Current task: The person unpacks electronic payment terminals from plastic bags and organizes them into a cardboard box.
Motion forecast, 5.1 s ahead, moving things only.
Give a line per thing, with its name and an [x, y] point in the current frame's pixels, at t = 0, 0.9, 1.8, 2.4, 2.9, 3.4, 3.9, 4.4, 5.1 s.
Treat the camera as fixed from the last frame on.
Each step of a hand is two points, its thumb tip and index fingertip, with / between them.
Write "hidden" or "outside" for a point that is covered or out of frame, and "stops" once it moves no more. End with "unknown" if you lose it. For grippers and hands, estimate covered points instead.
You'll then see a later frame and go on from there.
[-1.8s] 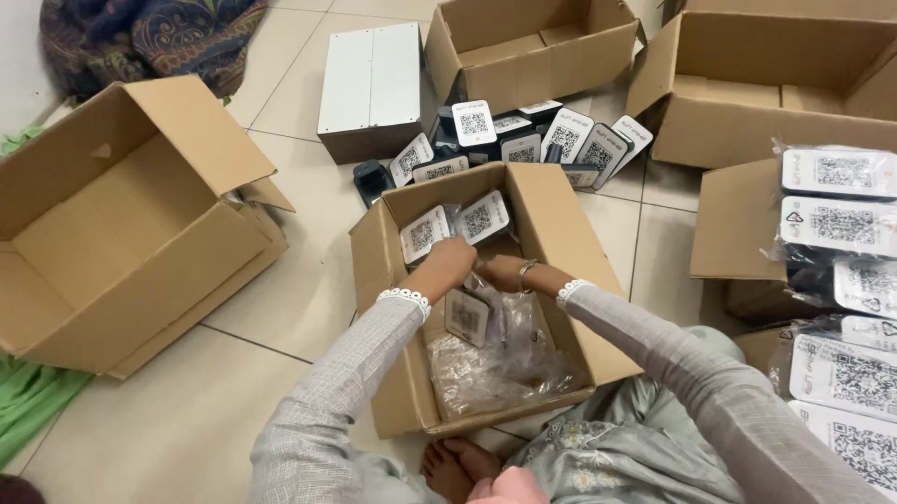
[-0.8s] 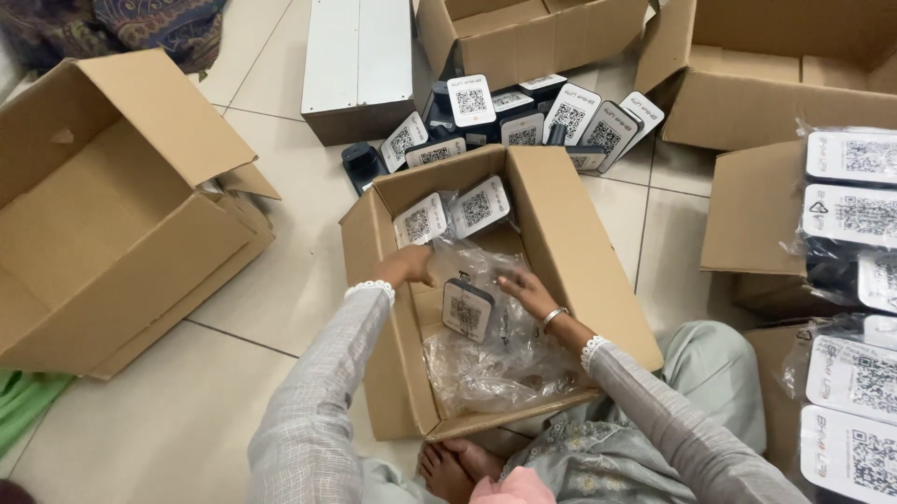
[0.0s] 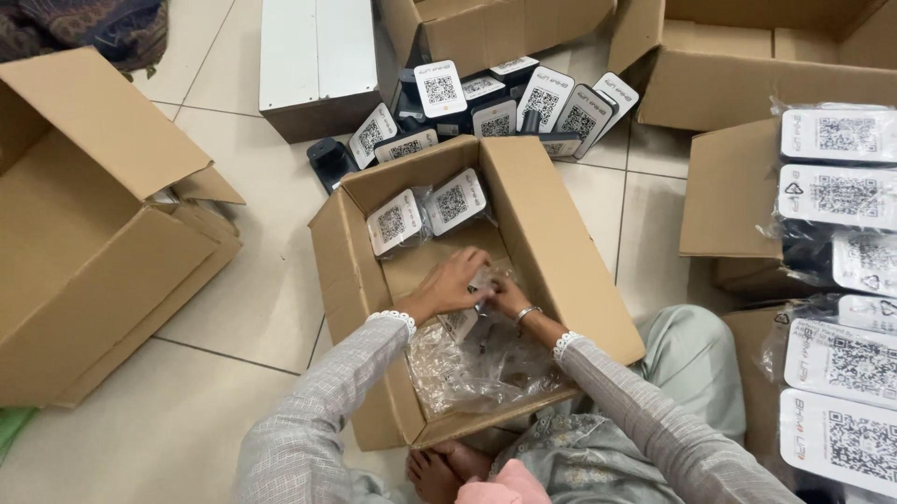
QR payment terminal in clear plastic wrap: [465, 311] [450, 270] [467, 255] [467, 266] stops
clear plastic bag: hidden hidden hidden [480, 329] [471, 313] [419, 214] [437, 210] [439, 219] [438, 209]
left hand: [489, 300]/[485, 260] [426, 243]/[416, 242] [446, 255]/[436, 261] [465, 285]/[450, 293] [454, 267]/[454, 269] [412, 140]/[411, 148] [408, 111]/[414, 129] [405, 107]/[416, 122] [355, 122]/[356, 133]
right hand: [485, 291]/[483, 274] [499, 341]/[486, 334] [505, 361]/[480, 344] [503, 346]/[479, 336] [496, 370]/[474, 346] [490, 320]/[492, 299] [486, 273]/[502, 243] [477, 277]/[473, 256] [563, 239]/[569, 236]

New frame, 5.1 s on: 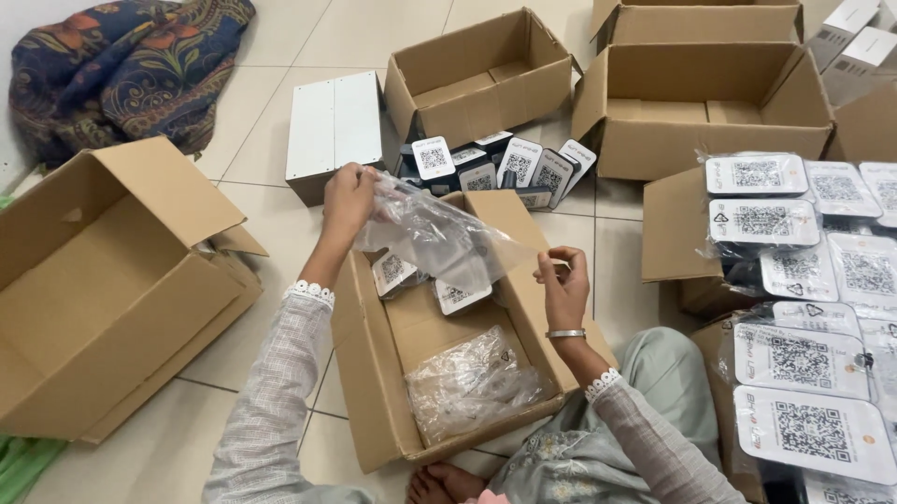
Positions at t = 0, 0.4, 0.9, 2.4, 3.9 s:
black and white QR payment terminal: [530, 197] [530, 197] [530, 197] [552, 132] [508, 271]
clear plastic bag: [437, 234] [443, 257] [441, 264] [453, 229] [498, 261]
left hand: [371, 168]/[372, 176] [439, 205]/[453, 188] [432, 217]/[434, 216] [452, 183]/[442, 185] [584, 268]/[576, 268]
right hand: [541, 255]/[547, 254] [458, 252]/[487, 224] [468, 238]/[472, 213] [580, 144]/[587, 142] [551, 290]/[537, 285]

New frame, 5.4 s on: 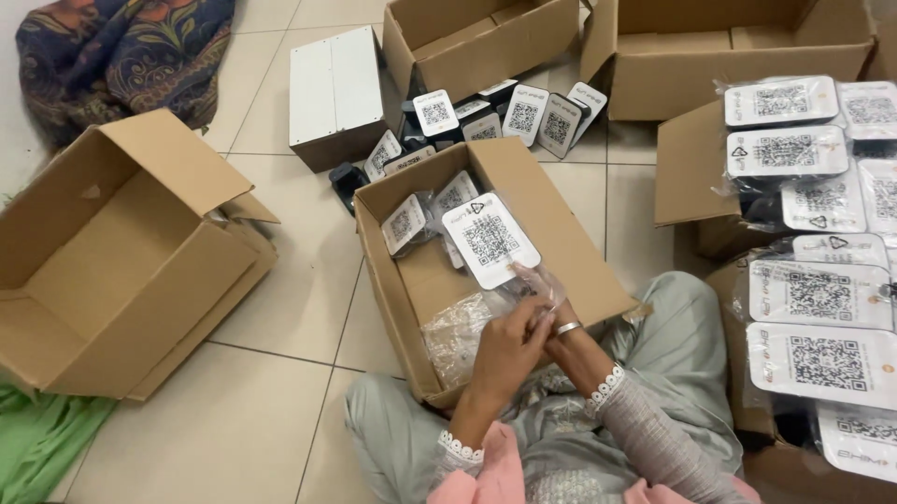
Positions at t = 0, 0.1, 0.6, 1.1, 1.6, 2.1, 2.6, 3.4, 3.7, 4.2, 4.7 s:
black and white QR payment terminal: [491, 239] [479, 244] [483, 263] [451, 299] [453, 330] [461, 346] [463, 337] [468, 328] [473, 322] [484, 322] [464, 305]
clear plastic bag: [502, 256] [489, 262] [498, 280] [460, 304] [450, 321] [459, 326] [460, 316] [467, 318] [471, 313] [484, 316] [464, 305]
left hand: [548, 314]/[545, 302] [517, 307]/[507, 301] [488, 307]/[490, 312] [493, 339]/[491, 343] [427, 317]/[434, 289] [409, 295]/[414, 290] [434, 302]/[405, 273] [467, 304]/[463, 302] [470, 304]/[466, 287] [491, 330]/[480, 306] [444, 281]/[438, 281]
right hand: [524, 267]/[519, 258] [522, 273]/[518, 263] [524, 294]/[517, 277] [463, 286]/[460, 272] [450, 296]/[448, 292] [498, 292]/[502, 288] [497, 296]/[501, 255] [484, 311]/[468, 283] [488, 298]/[489, 295] [495, 288]/[494, 290] [516, 257]/[502, 269]

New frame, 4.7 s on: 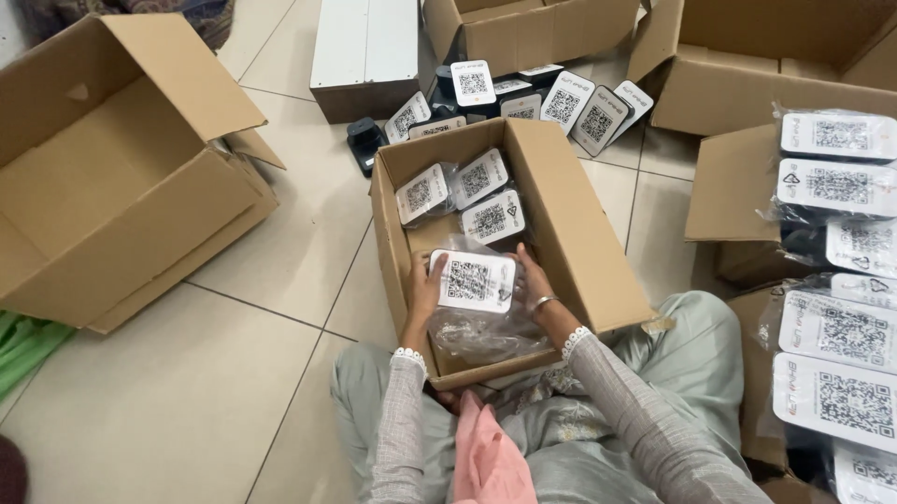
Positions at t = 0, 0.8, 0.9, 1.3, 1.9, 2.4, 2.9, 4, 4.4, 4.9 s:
black and white QR payment terminal: [472, 281] [458, 237] [459, 237] [457, 235] [433, 234] stops
clear plastic bag: [472, 281] [458, 237] [459, 237] [457, 235] [433, 234] stops
clear plastic bag: hidden hidden hidden [518, 312] [495, 290] [480, 247] [452, 243] [475, 227] [526, 210] [521, 198]
left hand: [445, 256]/[437, 256] [446, 259]/[453, 255] [451, 259]/[458, 256] [465, 256]/[471, 251] [463, 278]/[466, 278] [432, 267]/[439, 267] [409, 264]/[414, 254] [495, 269]/[507, 256] [530, 206]/[542, 174] [542, 206]/[550, 168]
right hand: [522, 245]/[503, 254] [472, 244]/[486, 227] [470, 244]/[489, 227] [468, 248]/[489, 223] [519, 288]/[512, 281] [517, 241]/[537, 218] [477, 282]/[505, 229] [513, 254]/[515, 240] [594, 166]/[597, 165] [572, 151]/[588, 147]

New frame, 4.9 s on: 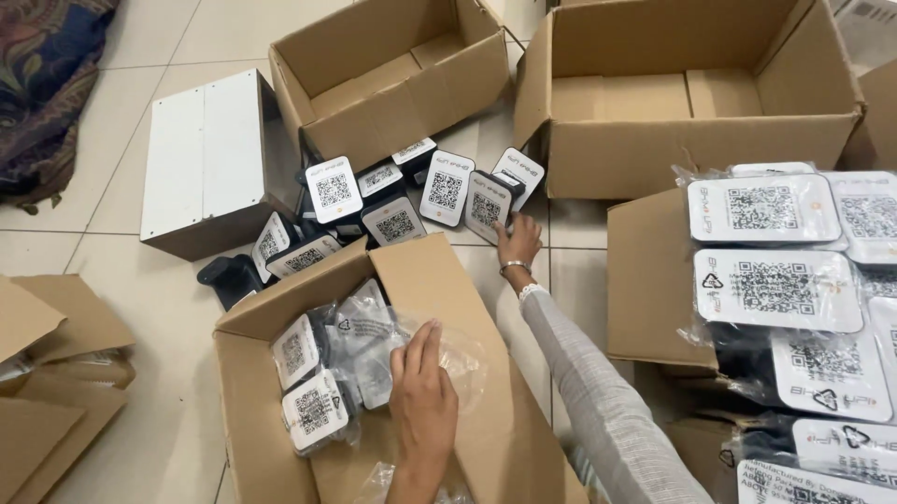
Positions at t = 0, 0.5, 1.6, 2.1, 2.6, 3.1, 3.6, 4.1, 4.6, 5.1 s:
black and white QR payment terminal: [485, 209] [505, 271] outside outside outside [390, 488] [387, 478] outside outside outside
clear plastic bag: [413, 357] [390, 416] [407, 491] [374, 458] [376, 426] [435, 432] [413, 434] [389, 442] [382, 451] [380, 427]
left hand: [436, 373]/[435, 324] [396, 440]/[399, 372] [397, 434]/[398, 434] [358, 440]/[374, 416] [433, 491]/[446, 449] outside/[485, 478] outside/[409, 435] [350, 450]/[318, 416] [352, 438]/[373, 423] [307, 399]/[294, 367]
right hand: [493, 224]/[511, 213] [528, 248]/[525, 248] [490, 482]/[457, 457] [479, 464]/[463, 441] [466, 450]/[461, 430] [466, 436]/[461, 413] [420, 402]/[429, 397] [374, 408]/[371, 397] [426, 443]/[391, 430] [428, 409]/[430, 396]

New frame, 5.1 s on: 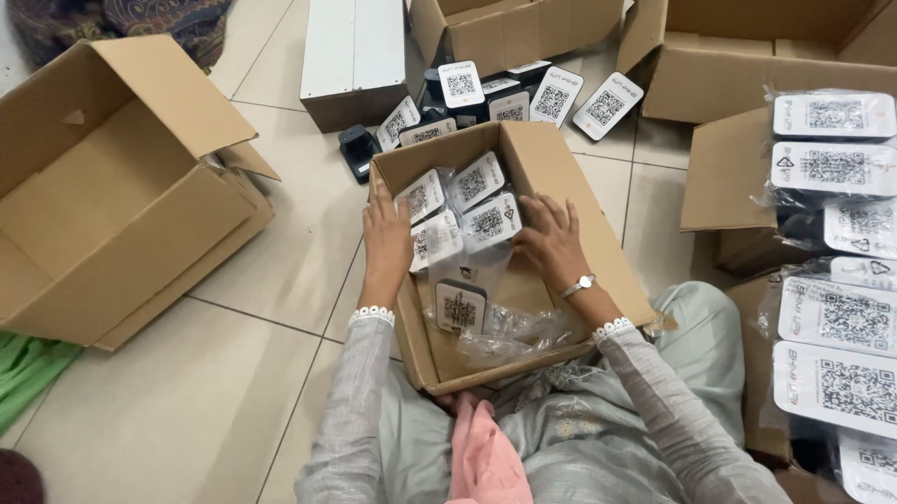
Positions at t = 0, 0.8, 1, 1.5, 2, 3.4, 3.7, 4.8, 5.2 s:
black and white QR payment terminal: [460, 307] [460, 306] [462, 307] [476, 306] [491, 311] [494, 271] [497, 270] [510, 265] [510, 263]
clear plastic bag: [465, 273] [464, 281] [467, 285] [479, 295] [492, 304] [494, 271] [497, 270] [510, 265] [510, 263]
clear plastic bag: hidden hidden hidden hidden hidden [495, 345] [495, 345] [490, 330] [470, 297]
left hand: [410, 239]/[407, 208] [443, 256]/[436, 245] [449, 263]/[449, 254] [475, 290]/[479, 285] [503, 313]/[500, 282] [484, 274]/[481, 265] [498, 286]/[480, 268] [461, 298]/[462, 301] [437, 269]/[436, 266]
right hand: [516, 254]/[520, 244] [489, 282]/[488, 267] [495, 273]/[486, 269] [489, 287]/[488, 270] [503, 280]/[499, 282] [512, 290]/[533, 256] [518, 288]/[520, 264] [511, 288]/[499, 271] [493, 281]/[509, 268]

